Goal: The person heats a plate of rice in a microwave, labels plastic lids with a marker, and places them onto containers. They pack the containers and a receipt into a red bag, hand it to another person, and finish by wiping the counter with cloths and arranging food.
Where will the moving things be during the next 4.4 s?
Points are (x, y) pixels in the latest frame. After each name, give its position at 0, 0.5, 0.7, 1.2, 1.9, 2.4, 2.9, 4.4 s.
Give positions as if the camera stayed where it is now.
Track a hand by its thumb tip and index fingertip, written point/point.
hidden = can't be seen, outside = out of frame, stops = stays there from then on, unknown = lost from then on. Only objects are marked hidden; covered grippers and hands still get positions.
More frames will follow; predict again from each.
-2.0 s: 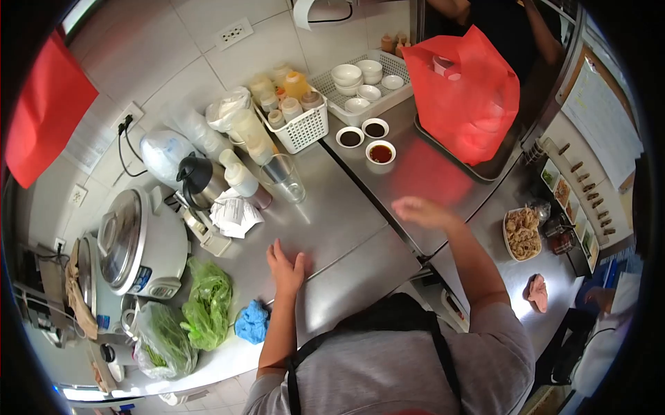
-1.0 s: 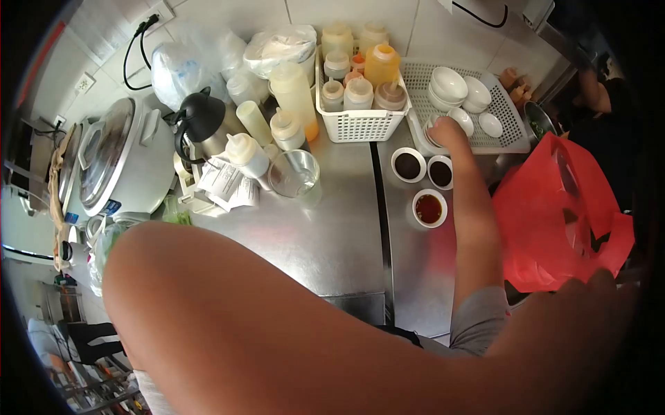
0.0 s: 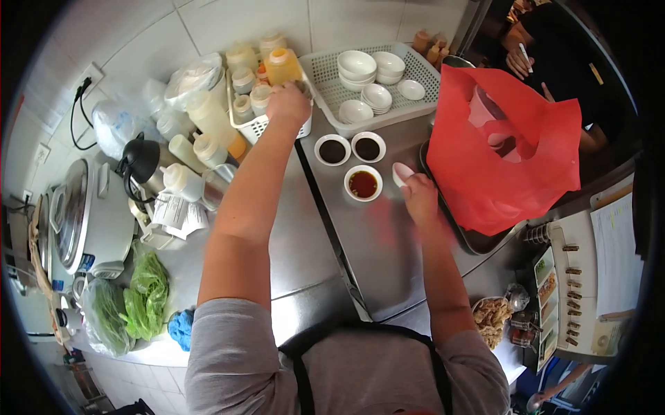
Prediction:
squeeze bottle of brown sauce: (298, 99) (299, 87) (294, 79) (395, 178) (441, 190) (441, 173) (440, 171) (290, 90)
left hand: (306, 97)/(286, 88) (307, 89)/(282, 80) (302, 58)/(270, 48) (386, 198)/(375, 153) (303, 217)/(290, 197) (303, 218)/(291, 198) (303, 217)/(293, 200) (294, 93)/(268, 69)
right hand: (403, 189)/(407, 183) (393, 195)/(393, 186) (391, 192)/(395, 179) (429, 183)/(395, 170) (443, 184)/(464, 186) (436, 170)/(464, 167) (436, 169)/(463, 163) (369, 217)/(363, 209)

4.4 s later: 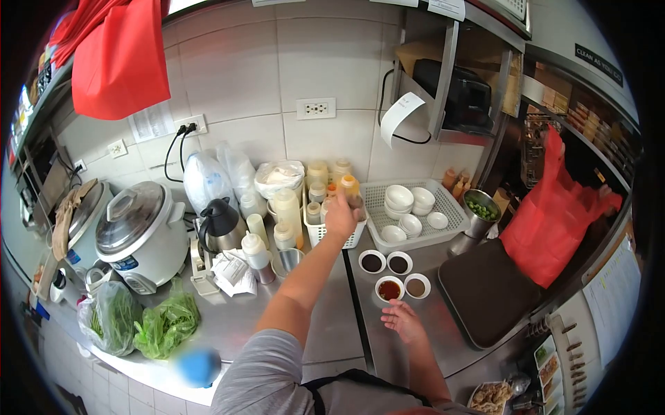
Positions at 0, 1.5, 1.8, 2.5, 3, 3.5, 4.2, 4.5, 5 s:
blue cloth: (197, 366) (197, 366) (197, 366) (197, 366) (197, 366) (189, 364) (209, 350) (284, 349) (333, 295)
left hand: (358, 211)/(344, 190) (381, 345)/(376, 318) (377, 341)/(371, 317) (339, 351)/(358, 338) (289, 354)/(285, 329) (228, 376)/(209, 349) (220, 367)/(220, 345) (274, 349)/(285, 337) (344, 310)/(346, 294)
right hand: (395, 307)/(391, 303) (403, 312)/(384, 301) (404, 318)/(389, 298) (373, 339)/(364, 311) (390, 351)/(378, 325) (315, 369)/(316, 346) outside/(327, 404) outside outside

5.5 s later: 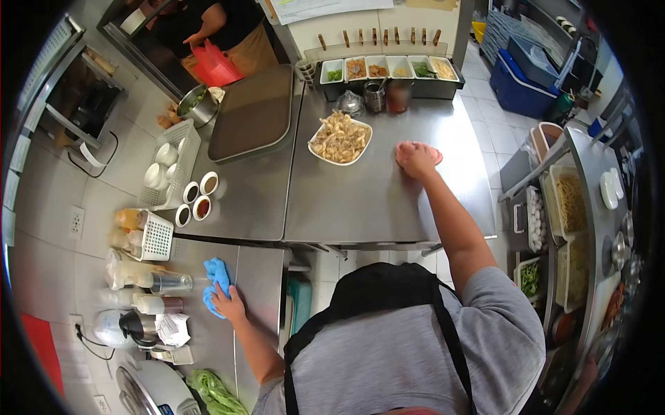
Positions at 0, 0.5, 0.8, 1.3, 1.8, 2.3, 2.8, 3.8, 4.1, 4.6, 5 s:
pink cloth: (419, 155) (433, 140) (433, 140) (431, 140) (431, 140) (432, 138) (369, 112) (490, 146) (396, 147) (514, 194) (487, 222)
white bowl of chicken pieces: (340, 139) (340, 139) (340, 139) (340, 139) (340, 139) (340, 139) (341, 141) (321, 126) stops
left hand: (230, 286)/(213, 283) (280, 176)/(276, 169) (325, 129)/(328, 123) (321, 120)/(318, 119) (337, 110)/(337, 108) (341, 117)/(339, 117) (319, 127)/(317, 133) (296, 131)/(297, 136) (295, 125)/(295, 129) (277, 116)/(271, 113) (437, 192)/(441, 175)
right hand: (403, 157)/(403, 144) (424, 148)/(423, 134) (423, 148)/(423, 134) (422, 148)/(423, 133) (422, 148)/(423, 134) (422, 146)/(423, 132) (365, 116)/(367, 114) (482, 139)/(483, 140) (384, 154)/(386, 150) (505, 179)/(505, 183) (486, 201)/(485, 198)

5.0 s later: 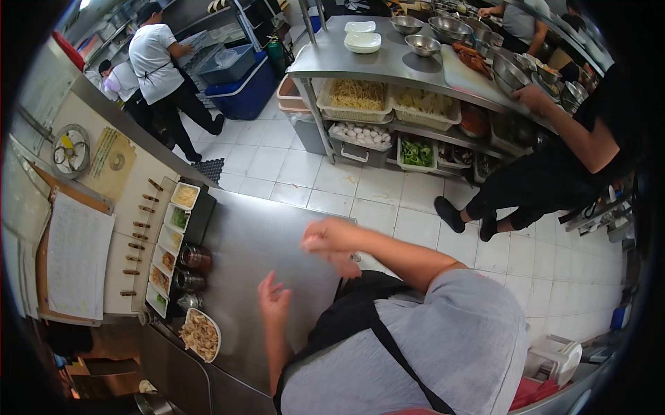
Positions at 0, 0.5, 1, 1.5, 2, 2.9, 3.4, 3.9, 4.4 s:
blue cloth: outside outside outside outside outside outside outside (425, 390) (550, 303)
pink cloth: (330, 250) (301, 272) (287, 278) (237, 283) (230, 389) (284, 385) (228, 208) hidden hidden
left hand: (286, 288)/(272, 275) (275, 283)/(280, 284) (255, 333)/(239, 336) outside outside outside outside (435, 397)/(433, 400) (559, 307)/(556, 305)
right hand: (308, 249)/(305, 243) (322, 249)/(319, 245) (292, 269)/(273, 249) (238, 301)/(216, 280) (230, 386)/(220, 387) (298, 384)/(298, 391) (239, 206)/(223, 209) (361, 402)/(361, 408) (523, 358)/(522, 361)

